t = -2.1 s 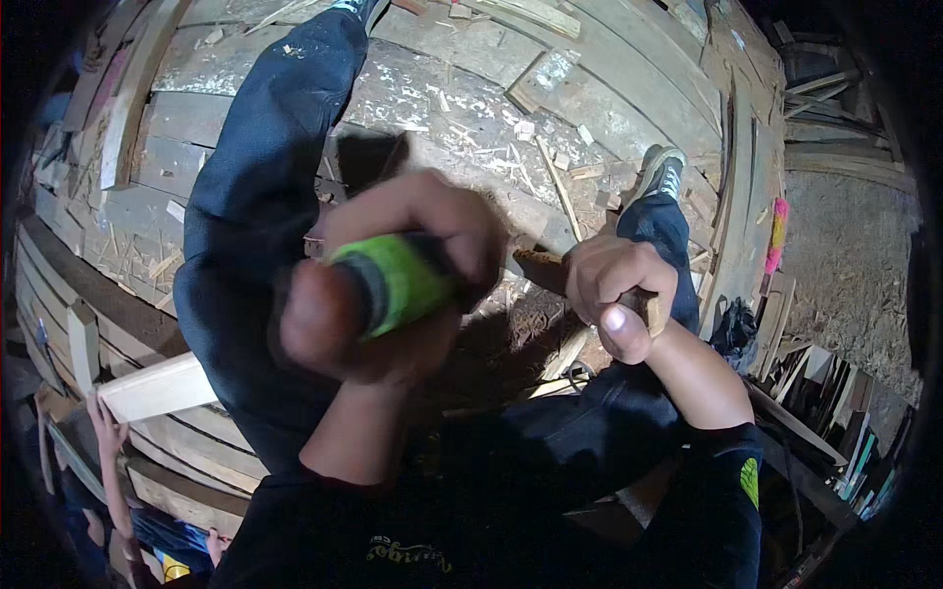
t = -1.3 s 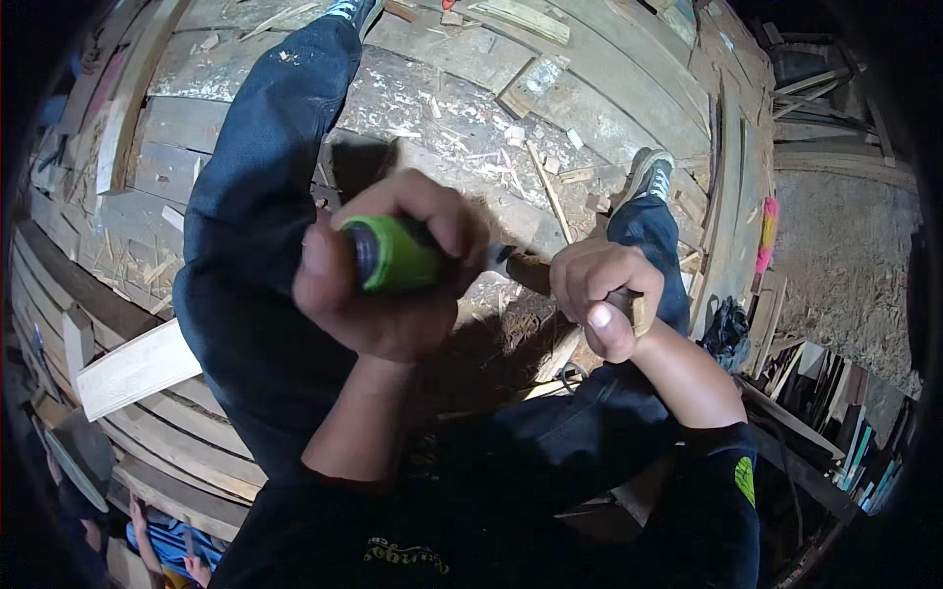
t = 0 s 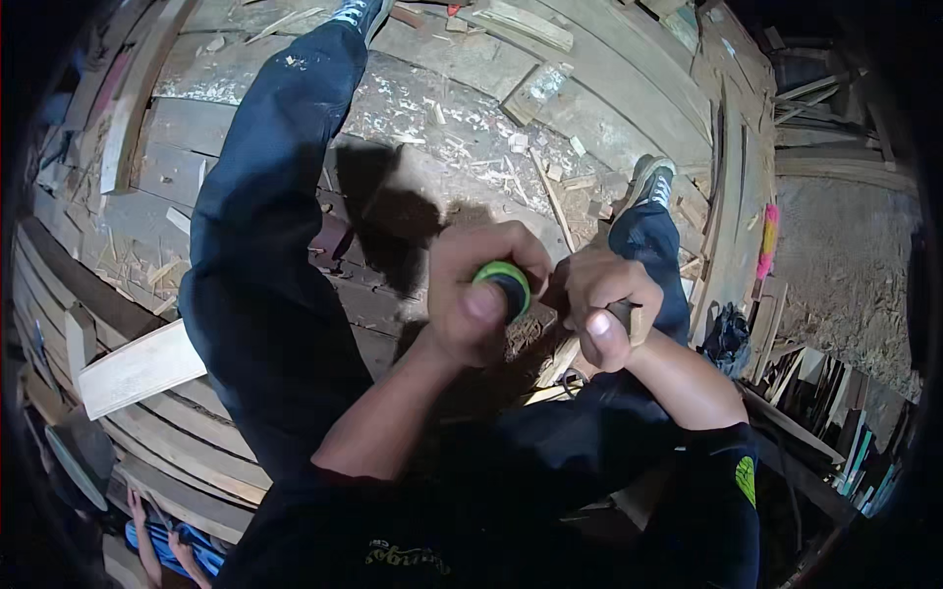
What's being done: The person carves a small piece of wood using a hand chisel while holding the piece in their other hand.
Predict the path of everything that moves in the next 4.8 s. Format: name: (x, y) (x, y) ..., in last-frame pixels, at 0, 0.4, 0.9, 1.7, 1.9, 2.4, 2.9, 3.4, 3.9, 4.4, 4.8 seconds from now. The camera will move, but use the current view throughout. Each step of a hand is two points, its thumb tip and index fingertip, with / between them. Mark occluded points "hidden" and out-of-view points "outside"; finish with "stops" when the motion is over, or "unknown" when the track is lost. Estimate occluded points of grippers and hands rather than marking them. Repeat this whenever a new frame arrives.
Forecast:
green-handled chisel: (504, 287) (508, 272) (481, 259) (401, 269) (492, 255) (495, 249) (497, 260) (409, 223) (415, 213) (399, 166) (364, 163)
small wooden stick: (586, 299) (582, 302) (570, 289) (572, 285) (574, 288) (573, 290) (579, 288) (589, 276) (594, 274) (599, 265) (597, 253)
left hand: (487, 295)/(528, 276) (492, 265)/(528, 264) (429, 240)/(504, 255) (272, 263)/(460, 246) (459, 252)/(516, 249) (476, 237)/(519, 254) (487, 262)/(512, 260) (331, 198)/(427, 205) (183, 64)/(401, 156) outside/(357, 98) (267, 27)/(320, 120)
right hand: (587, 318)/(589, 306) (583, 322)/(584, 308) (599, 309)/(597, 299) (603, 305)/(603, 297) (604, 308)/(601, 297) (605, 306)/(601, 298) (597, 307)/(596, 298) (569, 276)/(574, 272) (554, 278)/(574, 268) (545, 273)/(574, 261) (553, 280)/(588, 267)

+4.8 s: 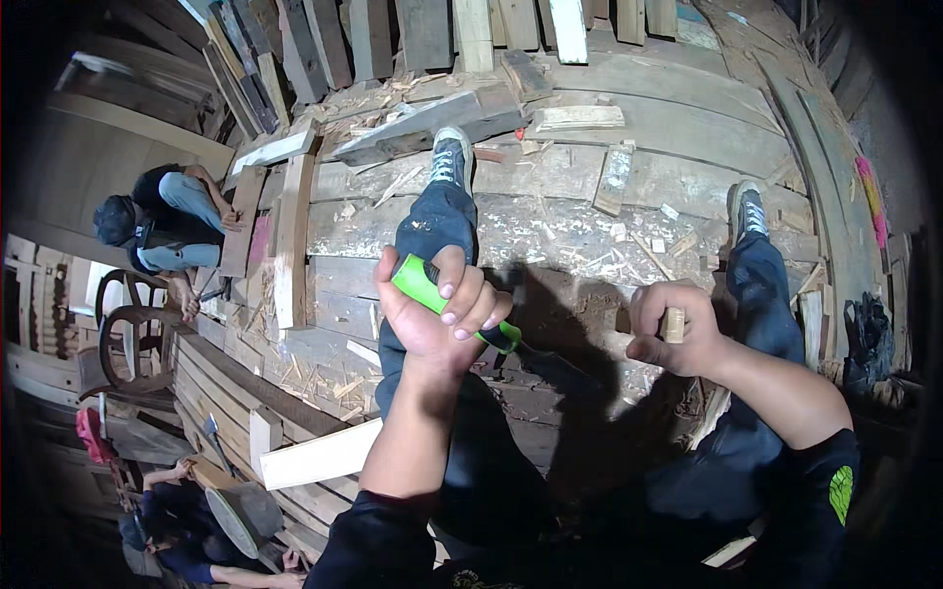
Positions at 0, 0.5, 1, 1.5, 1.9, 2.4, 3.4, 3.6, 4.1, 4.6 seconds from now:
green-handled chisel: (469, 312) (498, 304) (527, 328) (495, 329) (511, 352) (491, 389) (487, 381) (523, 389) (532, 384) (533, 394)
small wooden stick: (654, 322) (662, 329) (658, 337) (617, 352) (619, 360) (617, 368) (622, 364) (621, 362) (625, 360) (629, 361)
left hand: (383, 244)/(435, 294) (496, 293)/(514, 300) (507, 294)/(537, 320) (467, 302)/(502, 318) (506, 350)/(542, 358) (467, 401)/(525, 402) (442, 389)/(501, 390) (507, 413)/(545, 405) (518, 389)/(553, 388) (527, 405)/(559, 396)
right hand: (621, 355)/(652, 336) (632, 363)/(642, 340) (660, 353)/(653, 347) (650, 410)/(654, 396) (621, 421)/(638, 408) (609, 431)/(632, 421) (609, 414)/(635, 409) (613, 418)/(637, 412) (620, 412)/(646, 407) (627, 400)/(649, 395)

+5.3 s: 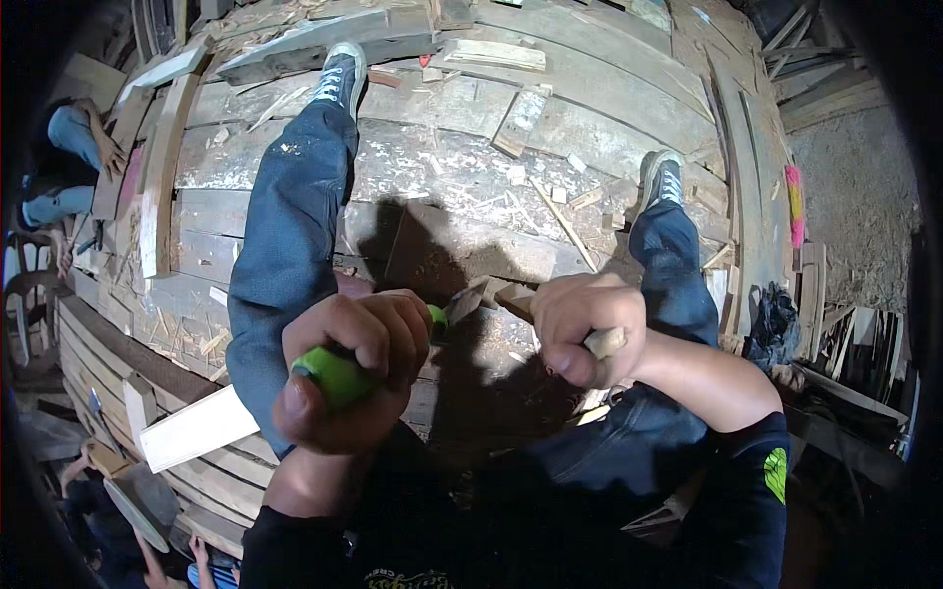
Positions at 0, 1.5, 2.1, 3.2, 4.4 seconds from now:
green-handled chisel: (361, 362) (405, 363) (385, 353) (354, 388) (370, 349)
left hand: (308, 375)/(400, 358) (385, 377)/(438, 361) (361, 371)/(429, 353) (328, 416)/(411, 376) (333, 353)/(413, 342)
right hand: (542, 355)/(564, 351) (540, 360)/(563, 353) (545, 350)/(567, 348) (553, 345)/(573, 344) (565, 314)/(586, 325)

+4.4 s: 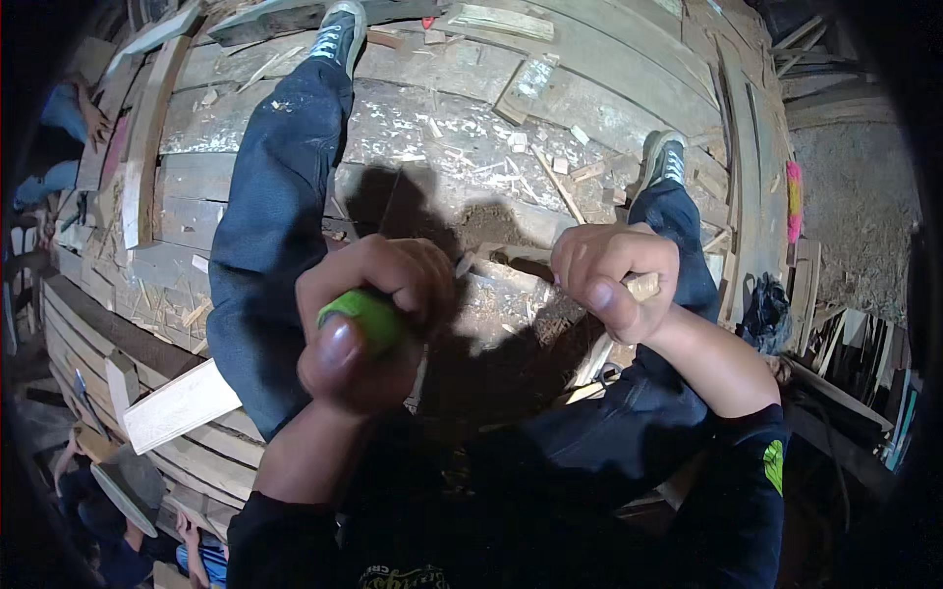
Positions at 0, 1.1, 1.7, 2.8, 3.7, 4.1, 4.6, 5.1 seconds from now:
green-handled chisel: (371, 317) (464, 303) (400, 299) (340, 314) (326, 316) (335, 318) (315, 356) (341, 361)
left hand: (331, 321)/(418, 309) (464, 303)/(483, 292) (377, 283)/(445, 290) (256, 340)/(375, 303) (234, 326)/(354, 307) (266, 325)/(391, 307) (236, 391)/(372, 339) (293, 377)/(401, 345)
right hand: (582, 285)/(601, 299) (589, 294)/(602, 303) (583, 280)/(595, 295) (595, 261)/(600, 275) (567, 292)/(589, 296) (570, 287)/(592, 289) (558, 303)/(586, 298) (563, 302)/(588, 299)

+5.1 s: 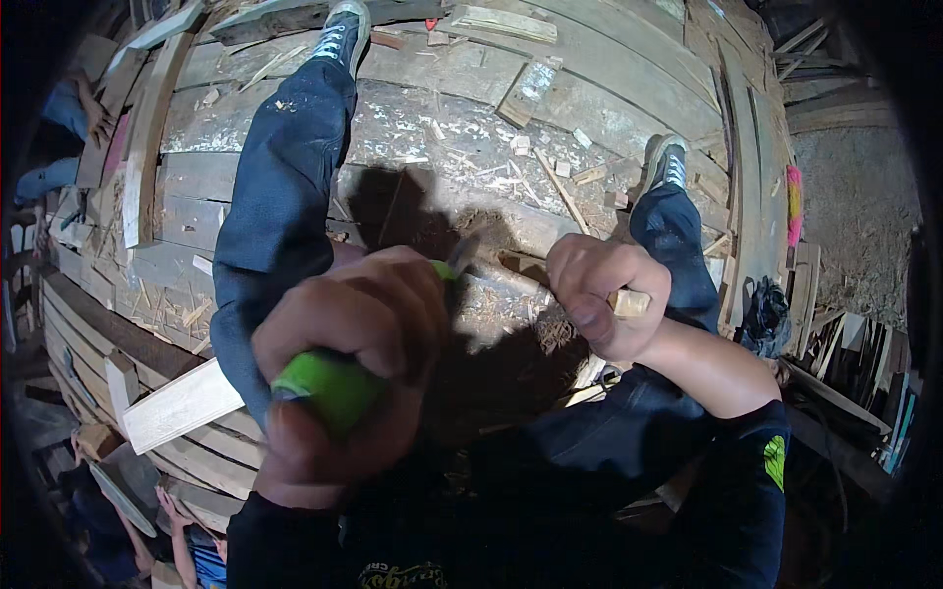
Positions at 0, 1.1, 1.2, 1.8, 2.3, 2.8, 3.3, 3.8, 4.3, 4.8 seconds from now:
green-handled chisel: (342, 377) (364, 310) (314, 326) (336, 346) (390, 293) (387, 294) (388, 294) (386, 294) (390, 289) (461, 352)
left hand: (293, 398)/(403, 357) (272, 302)/(399, 288) (209, 339)/(339, 308) (259, 350)/(382, 322) (344, 294)/(438, 279) (332, 292)/(430, 275) (332, 290)/(433, 272) (332, 286)/(432, 273) (335, 279)/(434, 266) (505, 406)/(504, 334)
right hand: (565, 309)/(591, 305) (564, 304)/(585, 302) (560, 309)/(585, 306) (569, 299)/(590, 301) (581, 296)/(594, 291) (585, 297)/(600, 289) (585, 298)/(600, 287) (586, 297)/(599, 287) (575, 290)/(591, 290) (548, 321)/(573, 308)

